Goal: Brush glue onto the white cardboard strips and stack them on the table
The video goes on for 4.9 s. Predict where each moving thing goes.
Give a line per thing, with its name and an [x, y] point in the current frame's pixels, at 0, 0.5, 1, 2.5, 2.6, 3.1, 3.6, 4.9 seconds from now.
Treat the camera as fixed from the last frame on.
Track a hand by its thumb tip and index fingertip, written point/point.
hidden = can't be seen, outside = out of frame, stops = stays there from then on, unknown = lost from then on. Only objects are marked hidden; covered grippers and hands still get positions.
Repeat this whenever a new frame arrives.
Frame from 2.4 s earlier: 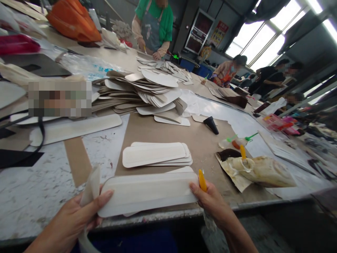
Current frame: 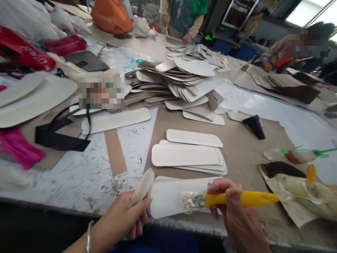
yellow-handled glue brush: [229, 200] [205, 208] [244, 206] [243, 226] [212, 221] [202, 214] [224, 215] [170, 188]
bunch of thin fabric strips: [140, 193] [143, 198] [144, 197] [137, 205] [144, 214] [159, 213] [165, 217] [144, 243]
thin white fabric strip: hidden hidden hidden hidden hidden hidden [195, 206] [189, 199]
left hand: [154, 197]/[146, 214] [155, 204]/[148, 213] [158, 203]/[145, 219] [154, 218]/[148, 215] [165, 235]/[155, 233] [176, 223]/[177, 237] [187, 229]/[179, 242] [135, 221]/[152, 207]
right hand: [231, 186]/[212, 190] [192, 202]/[194, 200] [231, 197]/[233, 198] [222, 210]/[213, 216] [195, 211]/[191, 214] [177, 213]/[179, 209] [202, 201]/[196, 204] [164, 197]/[171, 202]

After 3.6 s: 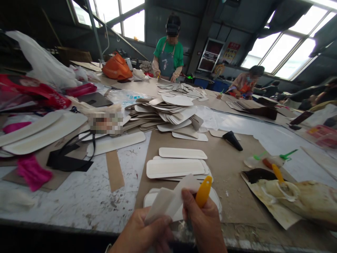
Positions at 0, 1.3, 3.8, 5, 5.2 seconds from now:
yellow-handled glue brush: [199, 200] [162, 197] [223, 200] [231, 205] [227, 212]
bunch of thin fabric strips: [157, 212] [139, 244] [147, 236] [124, 205] [128, 200]
white cardboard strip: [182, 202] [182, 202] [182, 202] [170, 204] [170, 206]
thin white fabric strip: [179, 199] [178, 204] [180, 202] [170, 204] [169, 206]
left hand: [173, 215]/[170, 236] [132, 227]/[147, 213] [132, 226]/[151, 210] [145, 201]/[141, 200] [146, 198]/[140, 199]
right hand: [182, 190]/[181, 199] [157, 205]/[164, 210] [220, 196]/[213, 187] [215, 192]/[213, 199] [211, 201]/[210, 209]

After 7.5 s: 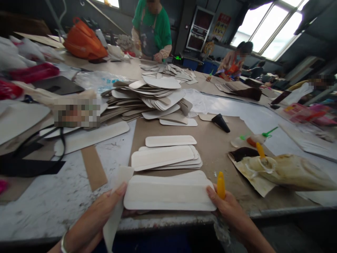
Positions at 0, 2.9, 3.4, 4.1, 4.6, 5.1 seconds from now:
yellow-handled glue brush: [221, 195] [271, 155] [287, 157] [190, 194] [168, 199] [188, 193]
bunch of thin fabric strips: [117, 204] hidden hidden [119, 196] [120, 196] [120, 192]
white cardboard strip: [170, 194] [165, 158] stops
thin white fabric strip: [170, 194] [165, 158] stops
right hand: [205, 186]/[206, 198] [264, 155]/[266, 157] [275, 153]/[279, 159] [180, 191]/[182, 190] [154, 197]/[160, 194] [177, 191]/[179, 190]

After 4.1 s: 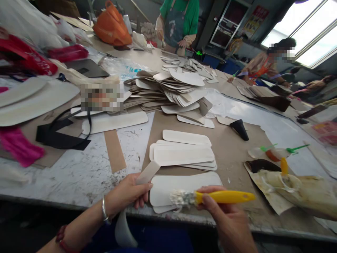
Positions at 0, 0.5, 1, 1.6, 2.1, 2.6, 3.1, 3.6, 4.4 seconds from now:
yellow-handled glue brush: [213, 197] [191, 197] [208, 196] [237, 200] [234, 208] [199, 200] [201, 198] [214, 207] [170, 184]
bunch of thin fabric strips: [140, 183] [140, 182] [140, 179] [143, 178] [152, 185] [164, 195] [168, 199] [175, 221] [134, 194]
thin white fabric strip: hidden hidden hidden hidden hidden hidden hidden [192, 199] [190, 210]
left hand: [156, 186]/[150, 188] [152, 185]/[148, 190] [152, 185]/[148, 192] [159, 186]/[147, 199] unknown
right hand: [204, 192]/[202, 192] [178, 192]/[181, 190] [196, 191]/[197, 189] [228, 195]/[226, 192] [225, 202]/[221, 196] [188, 195]/[182, 195] [183, 188]/[181, 196] [199, 192]/[192, 194] [163, 192]/[168, 195]

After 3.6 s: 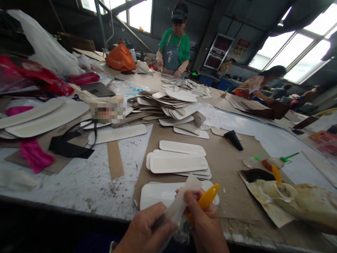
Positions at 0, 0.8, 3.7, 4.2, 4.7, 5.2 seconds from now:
yellow-handled glue brush: [200, 206] [164, 190] [223, 198] [225, 194] [227, 190] [224, 170]
bunch of thin fabric strips: [166, 221] [130, 199] hidden hidden hidden [138, 157]
white cardboard strip: [178, 196] [178, 196] [183, 191] [185, 187] [187, 183] [177, 167]
thin white fabric strip: [182, 200] [186, 219] [181, 192] [184, 188] [186, 184] [176, 167]
left hand: [176, 222]/[170, 227] [140, 194]/[137, 209] unknown
right hand: [186, 192]/[183, 196] [157, 197]/[162, 201] [210, 194]/[211, 201] unknown

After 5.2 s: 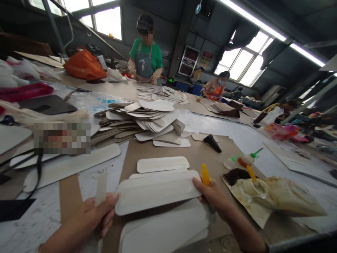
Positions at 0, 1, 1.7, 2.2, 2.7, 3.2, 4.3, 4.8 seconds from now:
yellow-handled glue brush: [207, 185] [205, 179] [210, 217] [209, 183] [191, 159] [193, 153] [200, 169] [197, 172]
bunch of thin fabric strips: [101, 200] [106, 188] [110, 242] [116, 183] [137, 154] [135, 153] [137, 162] [139, 168]
white cardboard strip: [163, 164] [163, 164] [163, 164] [163, 164] [163, 160] [162, 156] [164, 175] [166, 180]
white cardboard strip: [158, 192] [162, 176] [162, 176] [162, 176] [162, 176] [162, 176] hidden hidden
white cardboard strip: [166, 231] [166, 231] [162, 242] [168, 219] stops
thin white fabric strip: [158, 192] [162, 176] [162, 176] [162, 176] [162, 176] [162, 176] hidden hidden
left hand: [121, 194]/[108, 221] [127, 184]/[120, 201] [127, 247]/outside [129, 184]/[120, 197] [142, 158]/[137, 163] [143, 157]/[137, 161] [146, 167]/[142, 167] [144, 179]/[139, 174]
right hand: [192, 178]/[195, 190] [199, 176]/[200, 183] [201, 213]/[204, 218] [200, 180]/[203, 188] [183, 162]/[188, 164] [185, 155]/[189, 157] [190, 175]/[195, 171] [188, 180]/[191, 177]

